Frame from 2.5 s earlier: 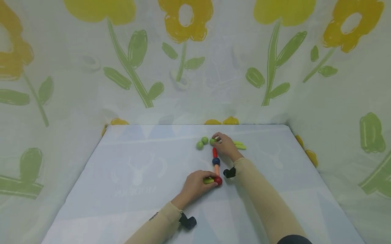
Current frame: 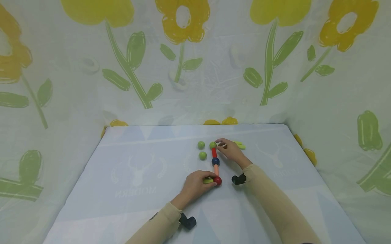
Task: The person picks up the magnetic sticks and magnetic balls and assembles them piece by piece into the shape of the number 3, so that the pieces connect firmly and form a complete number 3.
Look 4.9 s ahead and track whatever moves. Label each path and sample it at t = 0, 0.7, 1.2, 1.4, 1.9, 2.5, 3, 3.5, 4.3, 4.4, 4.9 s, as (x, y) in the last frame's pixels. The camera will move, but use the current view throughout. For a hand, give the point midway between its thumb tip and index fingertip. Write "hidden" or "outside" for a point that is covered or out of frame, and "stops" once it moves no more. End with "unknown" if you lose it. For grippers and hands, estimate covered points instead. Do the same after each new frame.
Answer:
lime green magnetic stick: (241, 146) (241, 146) (241, 146) (239, 147) (239, 148) (233, 146) (218, 145) (207, 146) stops
right hand: (215, 145) (228, 145) (237, 146) (239, 146) (239, 149) (233, 147) (217, 146) (206, 147) stops

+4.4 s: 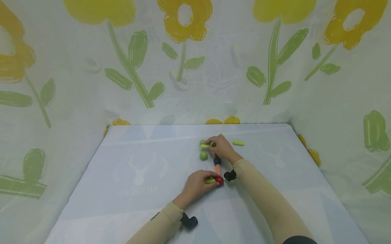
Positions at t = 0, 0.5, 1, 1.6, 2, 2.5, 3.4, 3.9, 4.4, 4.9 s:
right hand: (205, 147) (205, 147) (206, 146) (206, 146) (206, 146) (207, 146) (206, 141) (202, 139) (202, 141) (196, 141)

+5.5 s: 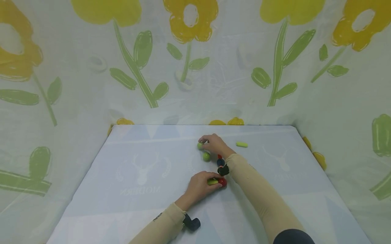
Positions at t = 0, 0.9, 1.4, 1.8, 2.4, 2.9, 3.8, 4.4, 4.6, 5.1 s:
right hand: (199, 145) (209, 146) (211, 148) (211, 148) (216, 146) (216, 145) (223, 144) (239, 143) (241, 144) (240, 149)

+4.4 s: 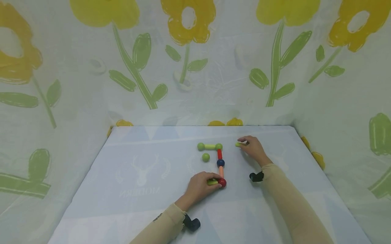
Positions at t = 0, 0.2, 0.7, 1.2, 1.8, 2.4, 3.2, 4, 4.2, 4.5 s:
lime green magnetic stick: (241, 144) (241, 145) (240, 148) (238, 154) (236, 160) (222, 158) (210, 162) stops
right hand: (238, 144) (240, 145) (239, 150) (238, 155) (235, 162) (222, 159) (210, 164) (211, 164) (211, 164) (210, 161)

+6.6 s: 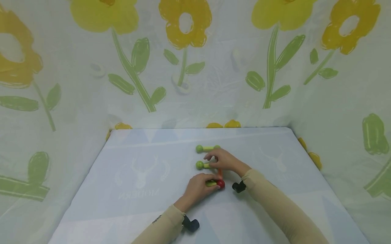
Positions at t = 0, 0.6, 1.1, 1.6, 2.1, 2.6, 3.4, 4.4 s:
left hand: (219, 185) (219, 184) (219, 185) (219, 185) (219, 184) (219, 184) (220, 184) (201, 184)
right hand: (206, 163) (212, 167) (213, 165) (218, 164) (218, 152) (216, 147) (211, 165) (218, 164)

